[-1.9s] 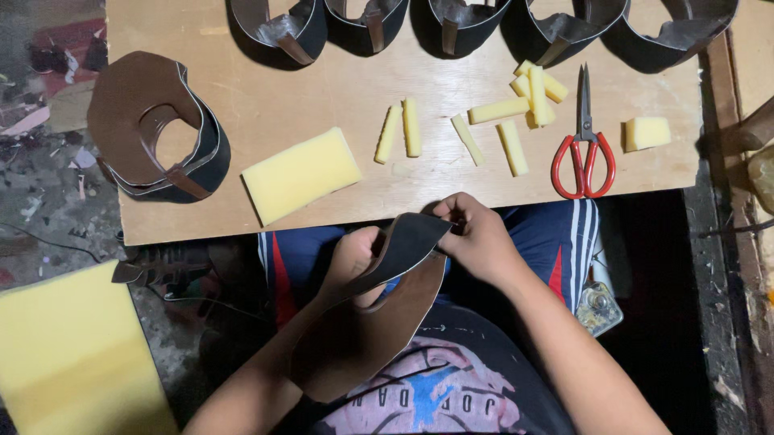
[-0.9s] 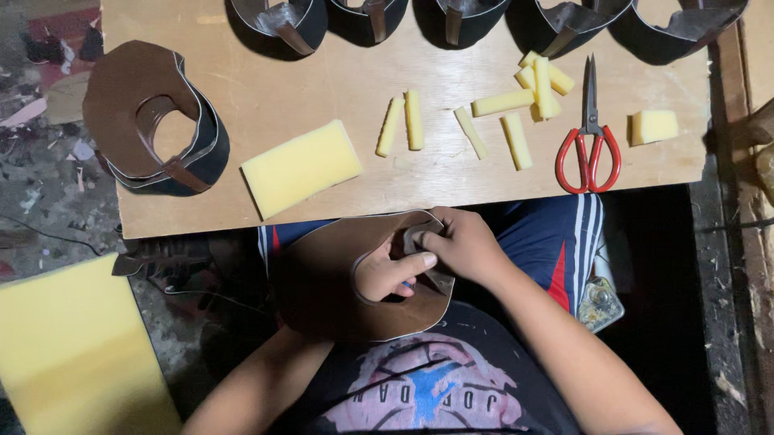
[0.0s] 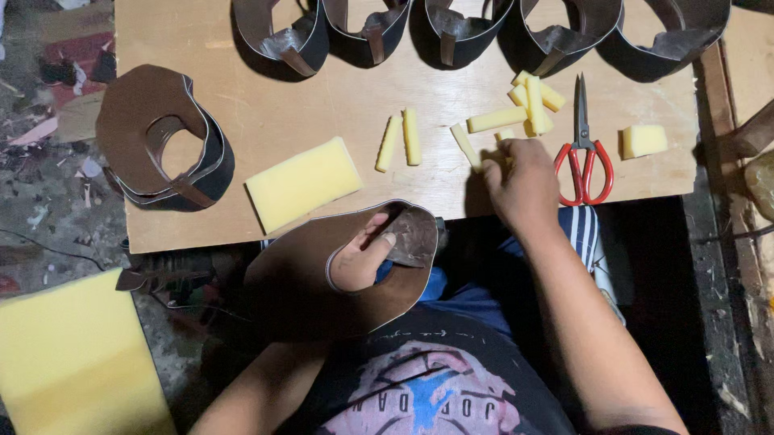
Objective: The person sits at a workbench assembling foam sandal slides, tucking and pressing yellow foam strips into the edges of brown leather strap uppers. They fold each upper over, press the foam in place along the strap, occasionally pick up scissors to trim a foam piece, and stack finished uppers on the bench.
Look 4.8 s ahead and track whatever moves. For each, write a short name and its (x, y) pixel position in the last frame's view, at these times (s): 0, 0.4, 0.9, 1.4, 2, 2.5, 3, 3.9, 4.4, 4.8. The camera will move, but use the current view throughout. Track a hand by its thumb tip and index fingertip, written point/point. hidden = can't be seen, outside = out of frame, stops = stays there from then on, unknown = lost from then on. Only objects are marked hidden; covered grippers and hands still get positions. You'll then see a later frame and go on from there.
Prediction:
brown and black leather shoe upper: (342, 268) (349, 254) (360, 235) (370, 253) (374, 260) (372, 268) (372, 267) (392, 280) (355, 256) (352, 254)
yellow foam strip: (505, 137) (499, 171) (423, 208) (414, 206) (409, 211) (405, 216) (401, 206) (400, 209) (400, 210) (400, 222)
left hand: (389, 238)/(395, 219) (397, 221)/(403, 201) (404, 206)/(411, 189) (424, 239)/(419, 202) (404, 240)/(412, 205) (404, 235)/(408, 203) (389, 209)/(391, 197) (403, 232)/(408, 220) (401, 254)/(407, 222) (398, 221)/(395, 195)
right hand: (483, 166)/(503, 151) (498, 175)/(496, 170) (430, 222)/(439, 222) (418, 211)/(429, 212) (420, 226)/(432, 220) (410, 225)/(419, 223) (424, 220)/(421, 216) (412, 230)/(425, 214) (409, 223)/(418, 209) (404, 215)/(409, 206)

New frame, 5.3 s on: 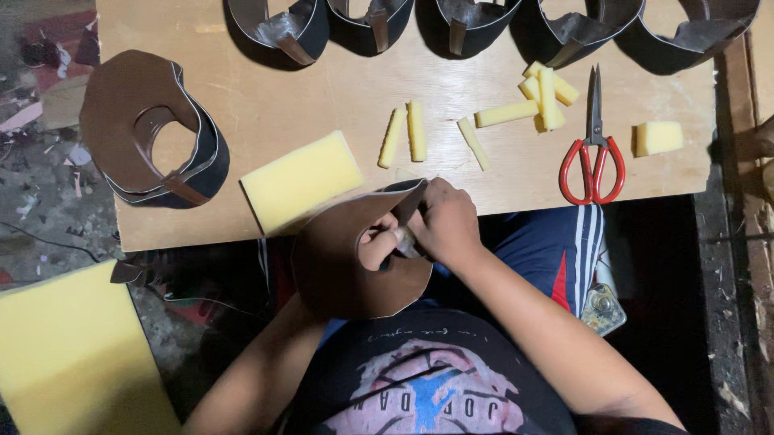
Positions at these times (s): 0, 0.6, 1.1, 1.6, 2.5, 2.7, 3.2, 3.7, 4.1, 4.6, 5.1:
brown and black leather shoe upper: (363, 251) (411, 275) (427, 284) (369, 281) (389, 251) (384, 244) (397, 268) (401, 297) (395, 287) (394, 278) (390, 285)
left hand: (397, 230)/(395, 223) (404, 238)/(412, 223) (397, 233)/(401, 217) (412, 241)/(427, 218) (407, 246)/(413, 206) (407, 247)/(411, 199) (417, 256)/(426, 211) (386, 209)/(391, 204) (395, 197)/(392, 175) (361, 182)/(372, 175) (374, 188)/(380, 176)
right hand: (404, 208)/(416, 203) (422, 238)/(415, 229) (416, 252)/(421, 239) (413, 249)/(421, 233) (423, 238)/(446, 246) (421, 239)/(445, 240) (426, 231)/(437, 209) (425, 239)/(439, 222) (423, 218)/(442, 205) (411, 225)/(428, 203) (405, 222)/(423, 185)

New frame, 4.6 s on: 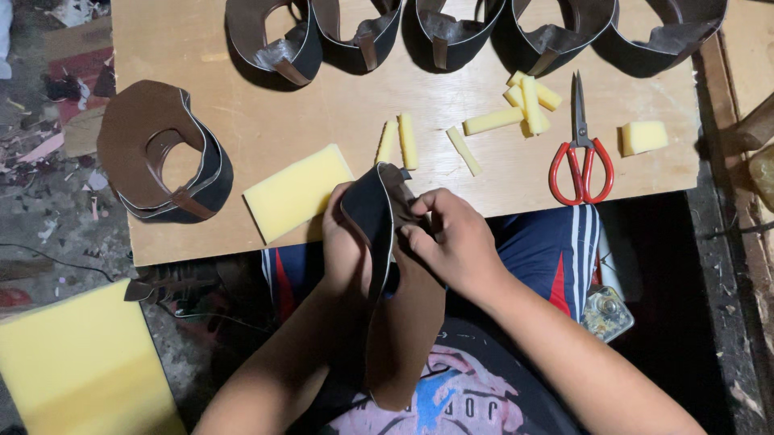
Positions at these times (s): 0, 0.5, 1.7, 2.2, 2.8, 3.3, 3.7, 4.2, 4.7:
brown and black leather shoe upper: (393, 284) (389, 290) (378, 305) (387, 305) (390, 298) (393, 295) (395, 304) (399, 307) (405, 305)
left hand: (359, 193)/(369, 186) (370, 197)/(376, 186) (373, 209)/(368, 192) (384, 214)/(381, 200) (385, 218)/(382, 205) (379, 209)/(382, 206) (394, 218)/(398, 220) (390, 217)/(393, 207) (398, 229)/(396, 222)
right hand: (407, 232)/(422, 210) (402, 229)/(417, 192) (387, 242)/(393, 209) (390, 245)/(389, 224) (400, 248)/(416, 238) (404, 230)/(434, 216) (413, 226)/(423, 224) (418, 253)/(438, 241) (422, 242)/(429, 231)

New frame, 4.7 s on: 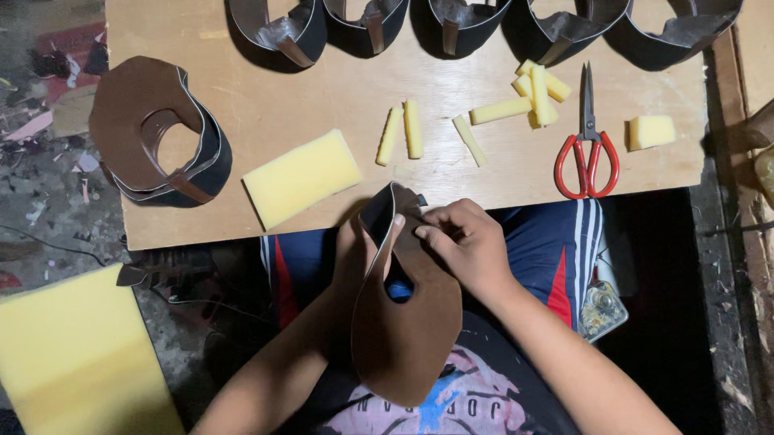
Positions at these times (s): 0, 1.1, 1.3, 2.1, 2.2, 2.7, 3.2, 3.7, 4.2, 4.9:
brown and black leather shoe upper: (404, 296) (389, 266) (391, 266) (390, 251) (403, 259) (415, 322) (433, 301) (433, 304) (411, 265) (476, 187)
left hand: (398, 219)/(397, 212) (409, 234)/(414, 195) (411, 236)/(424, 202) (418, 236)/(421, 196) (413, 230)/(419, 201) (405, 225)/(418, 219) (396, 216)/(401, 210) (412, 231)/(408, 220) (413, 226)/(425, 215) (410, 213)/(400, 178)
right hand: (423, 233)/(430, 221) (429, 223)/(433, 222) (436, 224)/(445, 228) (441, 213)/(435, 205) (439, 221)/(438, 199) (426, 240)/(430, 228) (425, 241)/(437, 220) (431, 235)/(440, 229) (433, 234)/(438, 226) (447, 197)/(449, 187)

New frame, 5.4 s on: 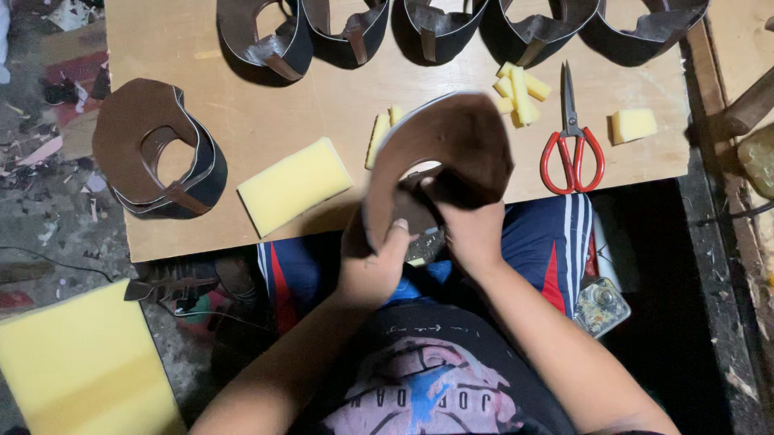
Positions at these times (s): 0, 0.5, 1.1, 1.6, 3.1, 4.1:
brown and black leather shoe upper: (429, 169) (427, 161) (447, 191) (414, 313) (442, 199) outside
left hand: (406, 223)/(397, 193) (416, 256)/(419, 241) (390, 238)/(383, 227) (370, 242)/(379, 217) (390, 228)/(396, 195) (34, 141)/outside
right hand: (435, 194)/(441, 182) (453, 197)/(443, 184) (438, 268)/(429, 248) (427, 250)/(429, 228) (433, 269)/(429, 255) (436, 249)/(436, 222)

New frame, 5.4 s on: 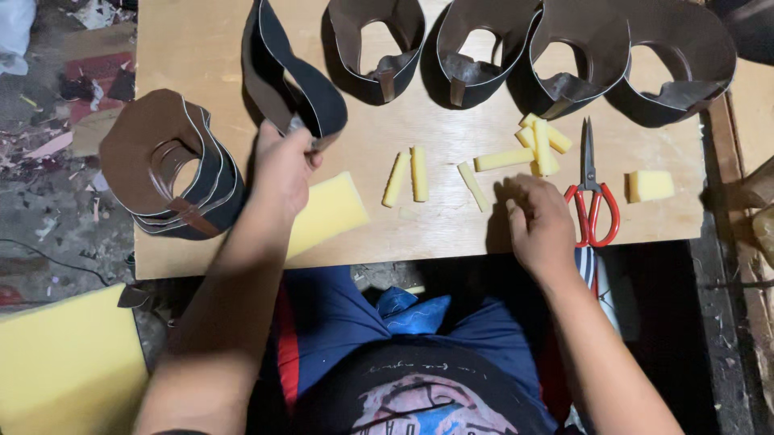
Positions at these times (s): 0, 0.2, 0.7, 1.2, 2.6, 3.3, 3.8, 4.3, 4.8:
brown and black leather shoe upper: (294, 79) (350, 141) (377, 216) (364, 306) (364, 279) (364, 290) (350, 289) (347, 277) (377, 287)
yellow foam strip: (504, 158) (491, 161) (488, 232) (467, 250) (414, 238) (402, 241) (399, 247) (395, 253) hidden
yellow foam strip: (418, 174) (418, 174) (418, 174) (418, 174) (418, 174) (418, 174) (403, 189) (393, 190) (393, 190)
left hand: (313, 131)/(302, 107) (354, 214)/(346, 174) (415, 292)/(411, 263) (426, 286)/(410, 264) (416, 260)/(411, 228) (403, 269)/(404, 240) (400, 263)/(391, 235) (390, 241)/(391, 232) (418, 286)/(421, 278)
right hand: (511, 205)/(513, 182) (507, 179)/(504, 144) (454, 240)/(463, 219) (445, 266)/(454, 241) (413, 244)/(419, 233) (408, 240)/(418, 238) (400, 243)/(412, 238) (416, 251)/(414, 238) (425, 256)/(431, 249)

